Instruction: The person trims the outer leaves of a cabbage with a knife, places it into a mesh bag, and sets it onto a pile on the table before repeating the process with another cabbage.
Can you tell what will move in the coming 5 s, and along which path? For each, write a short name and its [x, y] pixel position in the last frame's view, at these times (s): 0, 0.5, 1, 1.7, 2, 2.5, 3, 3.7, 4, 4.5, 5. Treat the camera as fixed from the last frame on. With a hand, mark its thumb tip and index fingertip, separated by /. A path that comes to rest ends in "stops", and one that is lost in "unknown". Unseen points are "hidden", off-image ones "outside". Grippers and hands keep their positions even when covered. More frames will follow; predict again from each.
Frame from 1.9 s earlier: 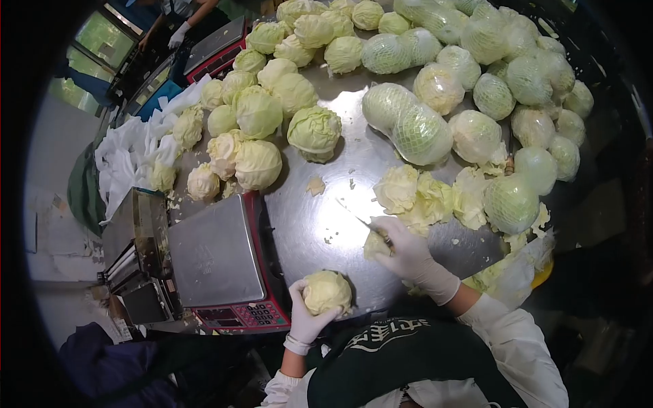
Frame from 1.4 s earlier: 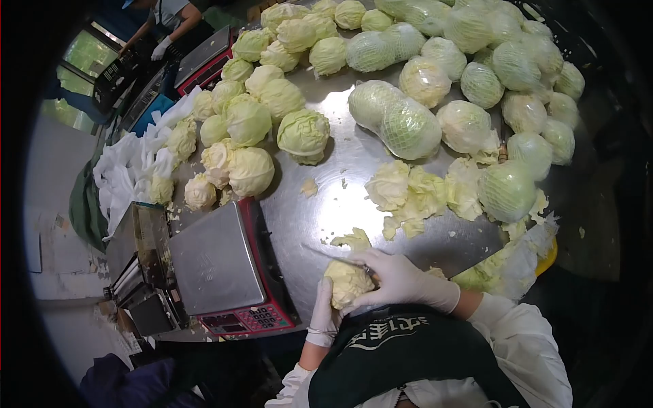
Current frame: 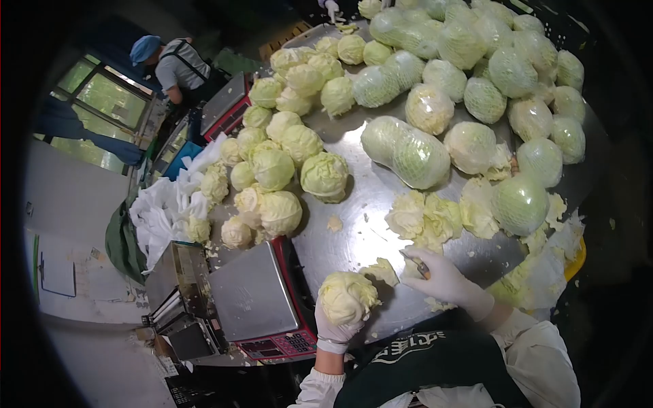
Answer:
curved knife: [412, 259] [419, 292] [435, 280] [544, 297] [556, 266] [418, 264] [390, 246] [549, 232] [450, 270] [451, 278] [461, 272]
small pale cabbage: [346, 297] [221, 209] stops
green cabbage: [519, 204] [519, 204] [519, 204] [528, 231] [509, 270] [353, 313] [348, 333] [394, 286] [410, 281] [426, 271] [429, 265]
white foam net with plastic wrap: [519, 204] [519, 204] [519, 204] [528, 231] [509, 270] [353, 313] [348, 333] [394, 286] [410, 281] [426, 271] [429, 265]
bunch of pale cabbage leaves: [426, 218] [426, 218] [426, 218] [426, 218] [426, 218] [426, 218] [455, 213] [525, 288] stops
left hand: [340, 296]/[348, 276] [203, 205]/[211, 208] [266, 157]/[241, 147] [537, 258]/[546, 211] [514, 304]/[509, 245] [347, 308]/[370, 282] [340, 315]/[359, 289] [388, 293]/[387, 267] [421, 290]/[394, 259] [437, 267]/[416, 245] [443, 254]/[424, 238]
right hand: [407, 281]/[408, 253] [417, 316]/[414, 309] [435, 303]/[439, 300] [541, 301]/[539, 291] [544, 286]/[543, 270] [431, 293]/[425, 272] [409, 248]/[399, 229] [546, 251]/[555, 233] [466, 297]/[467, 279] [463, 306]/[469, 291] [475, 301]/[479, 292]

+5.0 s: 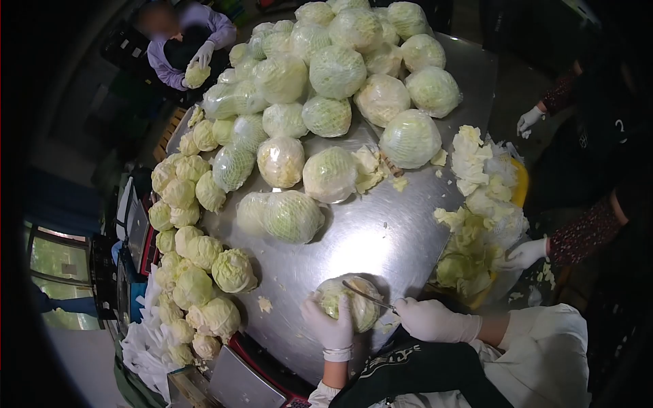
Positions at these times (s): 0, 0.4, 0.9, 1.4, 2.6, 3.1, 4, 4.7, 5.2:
curved knife: [373, 300] [371, 277] [339, 285] [337, 279] [288, 334] [377, 250] [327, 298] [322, 296] [319, 305]
green cabbage: [349, 303] [348, 303] [341, 326] [350, 327] [333, 347] [338, 354] [337, 325] [331, 320] [328, 322]
white foam net with plastic wrap: [349, 303] [348, 303] [341, 325] [350, 327] [335, 342] [365, 326] [350, 304] [353, 292] [348, 268]
left hand: [344, 296]/[320, 293] [343, 301]/[318, 296] [343, 331]/[305, 316] [351, 338]/[313, 325] [315, 365]/[316, 339] [310, 366]/[314, 334] [348, 350]/[302, 322] [341, 330]/[303, 319] [341, 331]/[304, 319]
right hand: [404, 316]/[402, 307] [391, 298]/[392, 285] [348, 309]/[350, 295] [356, 293]/[357, 287] [323, 364]/[318, 360] [385, 281]/[390, 279] [343, 325]/[343, 302] [342, 314]/[335, 284] [341, 316]/[345, 300]

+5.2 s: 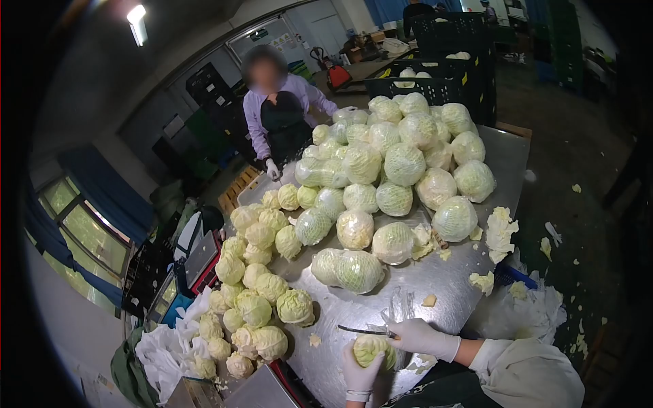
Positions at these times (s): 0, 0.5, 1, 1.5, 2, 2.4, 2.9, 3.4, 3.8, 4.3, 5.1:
curved knife: [371, 333] [404, 308] [403, 309] [357, 358] [494, 249] [553, 274] [558, 301] [548, 283] [532, 265] [386, 344] [385, 349]
green cabbage: [373, 352] [366, 365] [363, 370] [349, 371] [339, 382] [343, 378] [343, 377] [350, 375] [352, 368] [378, 364] [385, 354]
white foam net with plastic wrap: [398, 311] [398, 336] [394, 338] [389, 349] [445, 286] [519, 266] [524, 307] [529, 284] [493, 312] stops
left hand: [385, 354]/[356, 342] [367, 378]/[347, 360] [355, 378]/[347, 371] [352, 375]/[330, 361] [335, 383]/[334, 367] [335, 378]/[339, 365] [332, 375]/[335, 362] [336, 374]/[341, 362] [351, 378]/[325, 362] [394, 380]/[359, 364] [399, 359]/[366, 348]
right hand: [388, 342]/[392, 332] [407, 331]/[412, 325] [401, 335]/[405, 329] [370, 382]/[373, 378] [479, 279]/[478, 282] [544, 275]/[544, 278] [545, 305]/[543, 309] [536, 292]/[537, 294] [521, 283]/[522, 277] [405, 354]/[402, 340] [403, 357]/[400, 338]

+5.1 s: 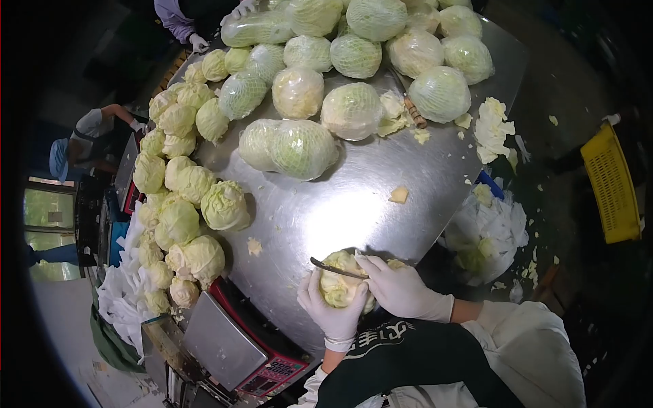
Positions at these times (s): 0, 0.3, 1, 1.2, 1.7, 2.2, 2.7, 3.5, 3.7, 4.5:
curved knife: [345, 272] [371, 226] [383, 192] [340, 215] [373, 187] [456, 176] [336, 264] [337, 236] [340, 235] [370, 233]
green cabbage: [345, 279] [349, 284] [316, 322] [318, 303] [309, 308] [319, 307] [334, 267] [344, 251] [349, 251] [316, 299]
green cabbage leaves: hidden [358, 240] [371, 225] [376, 188] [379, 211] [449, 185] [458, 186] stops
left hand: [364, 286]/[319, 270] [361, 291]/[321, 277] [308, 331]/[293, 309] [328, 320]/[292, 298] [327, 334]/[278, 300] [282, 314]/[318, 297] [345, 291]/[305, 271] [361, 256]/[319, 241] [364, 256]/[322, 242] [313, 315]/[288, 295]
right hand: [371, 284]/[364, 256] [381, 235]/[378, 232] [381, 218]/[385, 201] [357, 250]/[355, 207] [381, 214]/[381, 194] [451, 200]/[464, 164] [363, 273]/[358, 240] [366, 240]/[357, 219] [367, 241]/[356, 225] [384, 241]/[372, 221]

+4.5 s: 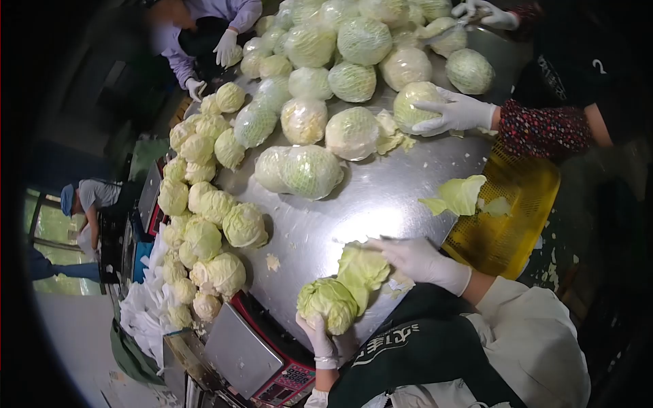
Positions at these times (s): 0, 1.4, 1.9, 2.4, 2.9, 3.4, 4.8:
curved knife: [372, 241] [392, 210] [365, 287] [370, 240] [438, 180] [536, 197] [378, 252]
green cabbage: [328, 305] [234, 327] [153, 303] [168, 298] stops
pale green cabbage: [418, 107] [418, 107] [418, 107] [418, 107] [418, 107] [421, 112] [371, 269]
white foam net with plastic wrap: [418, 107] [418, 107] [418, 107] [418, 107] [418, 107] [421, 112] [371, 269]
large green cabbage leaf: [362, 270] [370, 215] [376, 214] [376, 214] [417, 204] [497, 213] [497, 213]
left hand: [324, 318]/[303, 303] [223, 340]/[242, 308] [166, 289]/[154, 300] [179, 267]/[155, 270] [429, 243]/[405, 194] [439, 110]/[407, 78] [395, 287]/[346, 255]
right hand: [386, 247]/[374, 231] [391, 229]/[385, 209] [379, 323]/[373, 318] [372, 268]/[376, 260] [441, 202]/[446, 184] [530, 200]/[530, 194] [413, 270]/[415, 263]

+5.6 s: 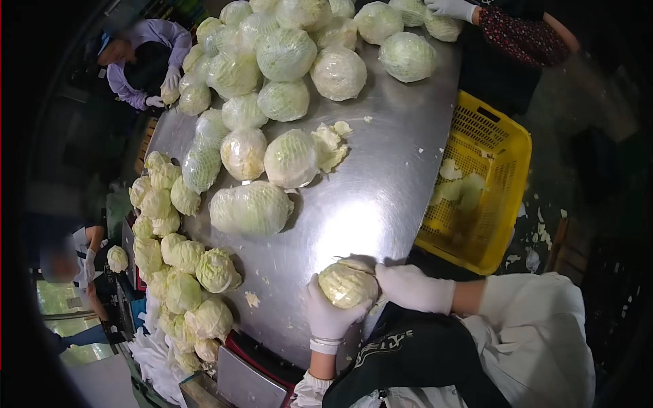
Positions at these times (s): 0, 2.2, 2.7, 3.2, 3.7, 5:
curved knife: [359, 267] [504, 148] [358, 256] [315, 298] [315, 288] [308, 303]
pale green cabbage: [348, 285] [289, 339] [316, 301] [327, 302] [323, 296] [336, 318]
white foam net with plastic wrap: [348, 285] [449, 201] hidden hidden hidden hidden
left hand: [369, 303]/[318, 276] [260, 356]/[266, 323] [334, 324]/[285, 304] [346, 313]/[298, 308] [343, 297]/[302, 298] [351, 331]/[313, 310]
right hand: [388, 284]/[387, 275] [486, 190]/[477, 183] [378, 278]/[377, 272] [345, 306]/[334, 282] [349, 293]/[330, 271] [332, 316]/[316, 285]

